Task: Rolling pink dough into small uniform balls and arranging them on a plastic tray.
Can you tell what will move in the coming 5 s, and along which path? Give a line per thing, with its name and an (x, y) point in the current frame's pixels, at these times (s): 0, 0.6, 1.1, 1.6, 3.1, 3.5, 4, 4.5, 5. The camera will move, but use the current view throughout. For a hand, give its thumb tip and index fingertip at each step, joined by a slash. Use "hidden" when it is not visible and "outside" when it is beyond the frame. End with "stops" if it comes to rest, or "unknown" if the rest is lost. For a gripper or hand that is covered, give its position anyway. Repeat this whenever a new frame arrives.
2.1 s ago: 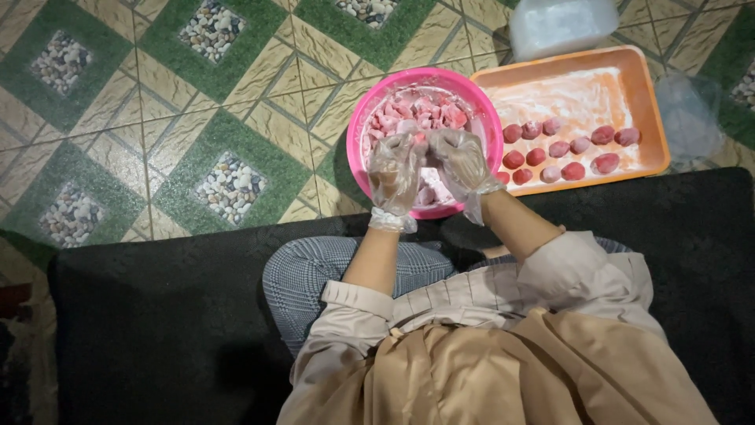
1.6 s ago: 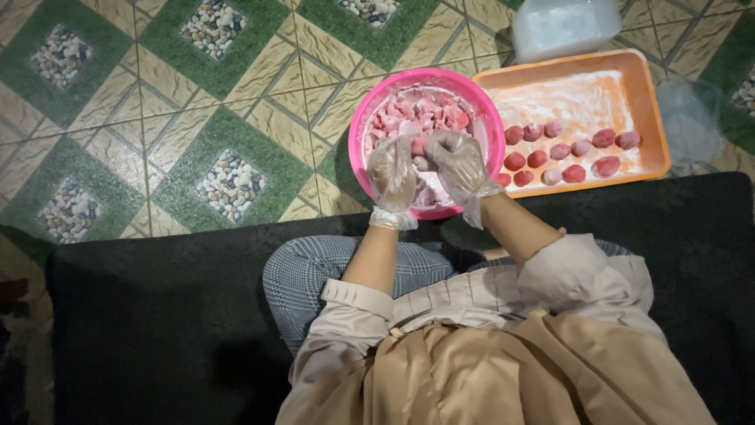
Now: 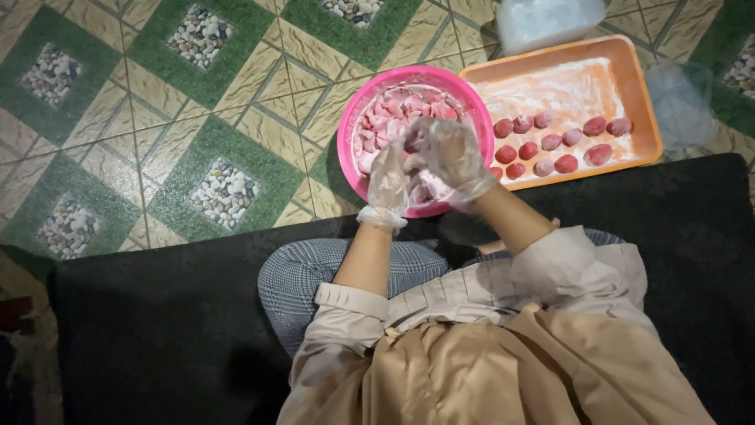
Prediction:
small pink dough ball: hidden (391, 165) hidden hidden hidden hidden (379, 156) (379, 157) (386, 156)
left hand: (417, 160)/(403, 138) (379, 119)/(405, 131) (355, 131)/(382, 140) (348, 131)/(371, 141) (345, 128)/(364, 141) (349, 134)/(370, 153) (354, 133)/(382, 133) (350, 136)/(380, 126) (360, 134)/(387, 117)
right hand: (396, 163)/(405, 139) (385, 173)/(383, 157) (392, 186)/(391, 148) (378, 225)/(370, 165) (373, 221)/(361, 165) (512, 57)/(510, 52) (483, 99)/(485, 102) (465, 106)/(469, 106) (493, 81)/(494, 74)

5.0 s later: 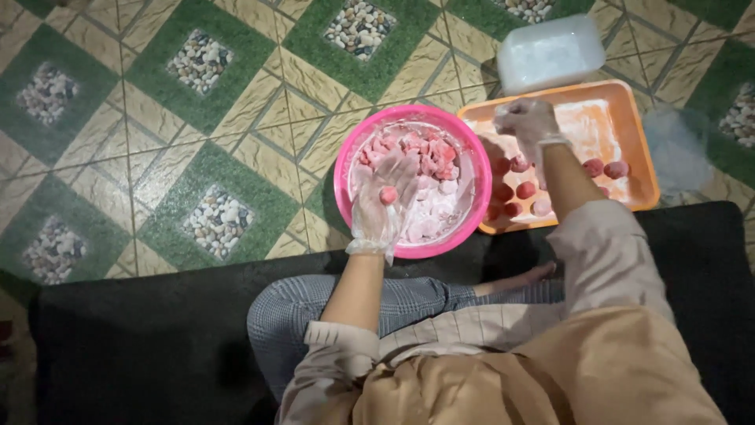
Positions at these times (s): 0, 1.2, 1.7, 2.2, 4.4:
left hand: (362, 172)/(390, 156) (372, 180)/(402, 166) (377, 173)/(406, 172) (377, 172)/(402, 158) (369, 183)/(391, 162)
right hand: (497, 119)/(498, 112) (388, 203)/(375, 194) (409, 199)/(394, 182) (384, 205)/(385, 191) (396, 217)/(386, 186)

